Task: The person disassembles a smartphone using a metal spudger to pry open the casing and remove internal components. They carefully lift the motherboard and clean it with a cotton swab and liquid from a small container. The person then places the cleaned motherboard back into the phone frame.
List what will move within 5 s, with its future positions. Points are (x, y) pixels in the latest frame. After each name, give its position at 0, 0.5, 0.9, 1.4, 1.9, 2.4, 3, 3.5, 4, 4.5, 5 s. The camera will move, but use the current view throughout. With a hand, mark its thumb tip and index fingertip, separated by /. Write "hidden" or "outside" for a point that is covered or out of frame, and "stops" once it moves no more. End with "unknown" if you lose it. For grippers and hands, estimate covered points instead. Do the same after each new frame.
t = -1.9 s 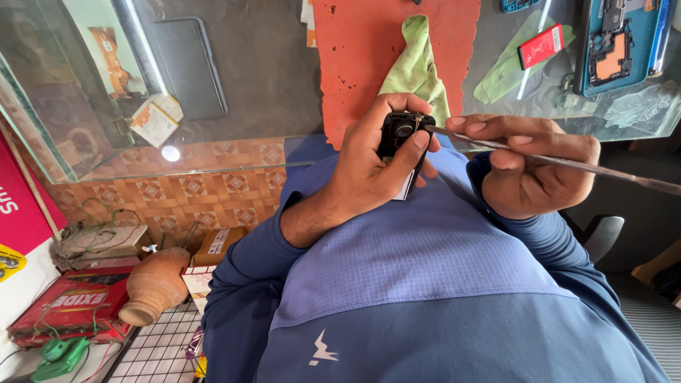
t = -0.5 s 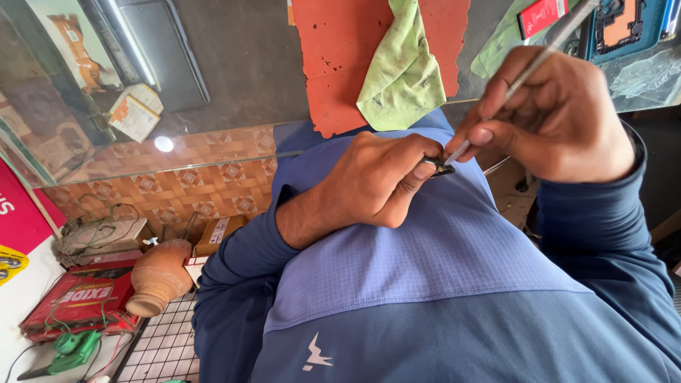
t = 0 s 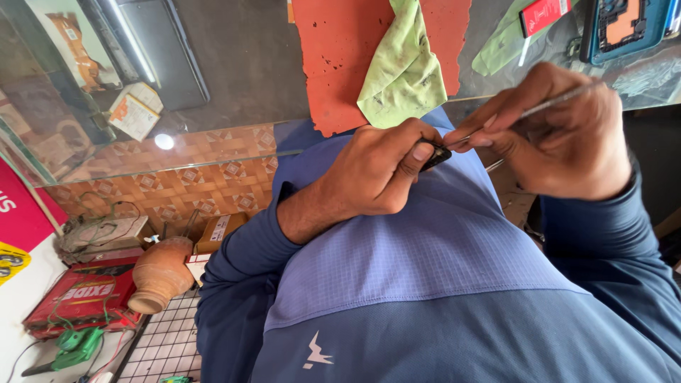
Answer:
black phone housing: (434, 155) (412, 136) (391, 125) (386, 114) (384, 120) (383, 115) (372, 120) (372, 117) (369, 124) (367, 120) (368, 118)
phone motherboard with screen: hidden (397, 159) (386, 147) (386, 149) (372, 147) (371, 145) (383, 140) (377, 147) stops
metal spudger: (527, 112) (514, 78) (488, 105) (543, 88) (427, 97) (417, 94) (415, 103) (414, 105) (399, 113) (405, 110) (409, 107)
left hand: (432, 146)/(437, 145) (406, 105)/(428, 115) (378, 85)/(407, 92) (390, 104)/(376, 69) (392, 130)/(386, 108) (391, 125)/(385, 105) (373, 128)/(373, 108) (368, 102)/(367, 81) (372, 106)/(370, 98) (377, 115)/(378, 92) (379, 117)/(378, 102)
right hand: (487, 131)/(507, 126) (508, 81)/(528, 71) (443, 103)/(464, 103) (491, 93)/(474, 82) (412, 112)/(411, 88) (411, 114)/(414, 96) (396, 126)/(397, 118) (381, 126)/(394, 122) (387, 127)/(386, 112) (391, 123)/(393, 114) (391, 120)/(397, 111)

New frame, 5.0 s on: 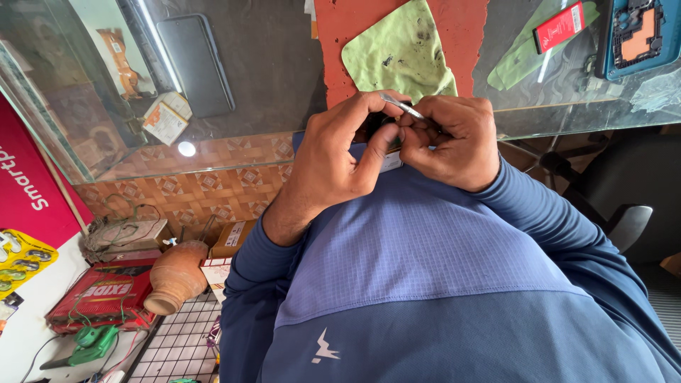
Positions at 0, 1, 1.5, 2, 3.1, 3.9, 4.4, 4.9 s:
black phone housing: (383, 128) (387, 123) (383, 126) (384, 125) (393, 121) (390, 101) (382, 89) (393, 92)
phone motherboard with screen: (390, 157) (397, 152) (396, 157) (399, 148) (405, 145) (398, 126) (373, 114) (384, 120)
metal spudger: (424, 118) (434, 111) (427, 113) (430, 109) (439, 96) (430, 92) (496, 90) (469, 74)
left hand: (395, 127)/(393, 113) (395, 127)/(390, 99) (397, 123)/(390, 115) (401, 118)/(394, 106) (412, 126)/(406, 118) (383, 128)/(376, 91) (402, 102)/(379, 49) (412, 109)/(393, 51)
right hand: (406, 130)/(412, 122) (412, 122)/(431, 127) (405, 123)/(424, 125) (418, 122)/(422, 115) (417, 115)/(422, 108) (417, 112)/(415, 102) (493, 91)/(489, 76) (482, 74)/(477, 63)

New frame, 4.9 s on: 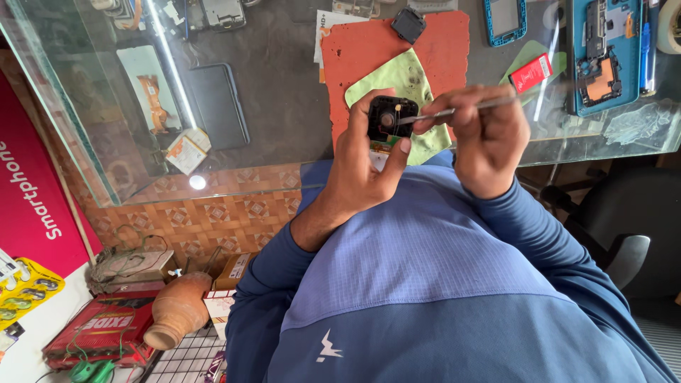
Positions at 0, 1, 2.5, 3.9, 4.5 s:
black phone housing: (389, 126) (394, 85) (399, 109) (284, 79) (284, 79)
phone motherboard with screen: (383, 150) (404, 105) (429, 101) (411, 108) (403, 94)
metal spudger: (455, 111) (416, 92) (434, 96) (417, 68) (433, 49)
left hand: (407, 141)/(389, 92) (387, 110)/(372, 61) (402, 121)/(386, 50) (407, 135)/(390, 73) (384, 106)/(394, 66)
right hand: (466, 110)/(462, 102) (395, 131)/(424, 98) (417, 106)/(425, 89) (419, 109)/(418, 90) (425, 105)/(422, 74)

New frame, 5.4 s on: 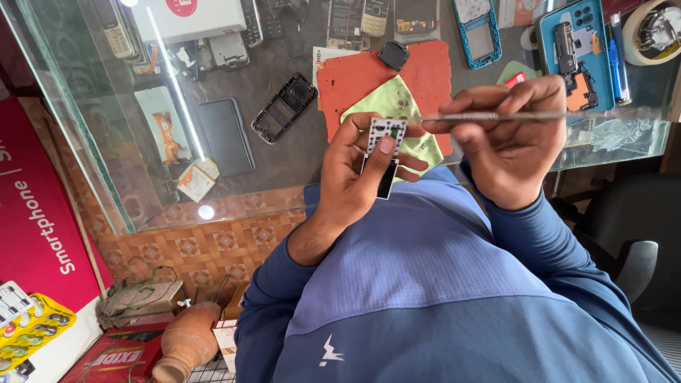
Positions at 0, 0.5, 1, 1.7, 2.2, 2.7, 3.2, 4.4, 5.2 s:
metal spudger: (495, 116) (529, 142) (528, 145) (523, 146) (517, 147) (519, 151) (516, 154) (506, 176) (505, 173)
left hand: (385, 140)/(391, 126) (397, 147)/(410, 128) (401, 147)/(415, 125) (398, 143)/(412, 121) (397, 142)/(410, 117) (397, 146)/(401, 129) (398, 149)/(403, 132) (405, 145)/(410, 123) (404, 145)/(409, 121)
right hand: (469, 124)/(500, 108) (467, 134)/(478, 125) (469, 135)/(479, 126) (464, 128)/(473, 120) (462, 128)/(475, 120) (459, 135)/(469, 125) (462, 140)/(472, 129) (453, 152)/(469, 140) (452, 149)/(467, 139)

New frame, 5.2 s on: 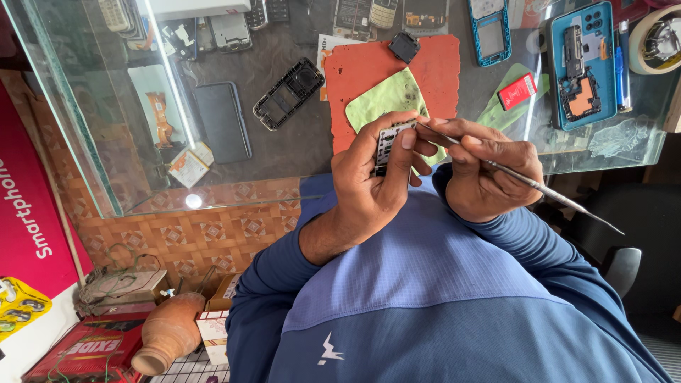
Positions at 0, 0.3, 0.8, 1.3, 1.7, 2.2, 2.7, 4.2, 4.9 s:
phone motherboard with screen: (389, 149) (389, 150) (391, 148) (389, 147) (388, 147) (389, 148) (394, 138) (395, 113) (395, 121)
metal spudger: (511, 172) (506, 177) (506, 173) (503, 172) (510, 156) (516, 124) (543, 87) (408, 144) (411, 135)
left hand: (410, 139)/(417, 114) (409, 142)/(413, 115) (407, 139)/(413, 112) (407, 138)/(411, 111) (405, 139)/(406, 112) (407, 137)/(408, 112) (393, 122)/(412, 92) (371, 102)/(397, 114) (380, 107)/(404, 90)
right hand: (459, 146)/(474, 136) (456, 152)/(471, 141) (457, 148)/(471, 136) (453, 144)/(468, 135) (454, 133)/(465, 126) (456, 126)/(464, 122) (476, 97)/(465, 90) (408, 120)/(419, 110) (407, 117)/(410, 107)

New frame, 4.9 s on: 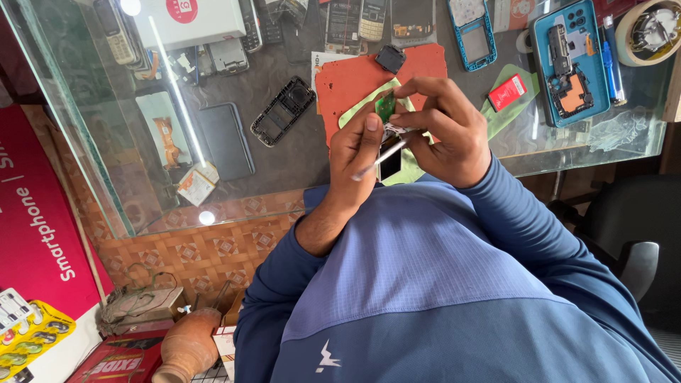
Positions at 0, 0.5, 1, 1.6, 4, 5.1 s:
phone motherboard with screen: (388, 130) (389, 129) (385, 132) (382, 134) (390, 123) (353, 124)
metal spudger: (404, 141) (401, 157) (402, 166) (408, 177) hidden (456, 62)
light green cloth: (372, 107) (372, 107) (372, 107) (372, 107) (372, 107) (481, 100)
blue phone front frame: (471, 29) (471, 29) (471, 29) (471, 29) (461, 3) (471, 27)
left hand: (373, 117)/(396, 99) (365, 110)/(391, 113) (360, 108)/(386, 113) (356, 109)/(375, 126) (398, 140)/(396, 102) (350, 130)/(349, 97)
right hand: (400, 125)/(401, 115) (404, 133)/(409, 131) (405, 133)/(412, 137) (395, 138)/(415, 140) (471, 21)/outside (460, 120)/(464, 102)

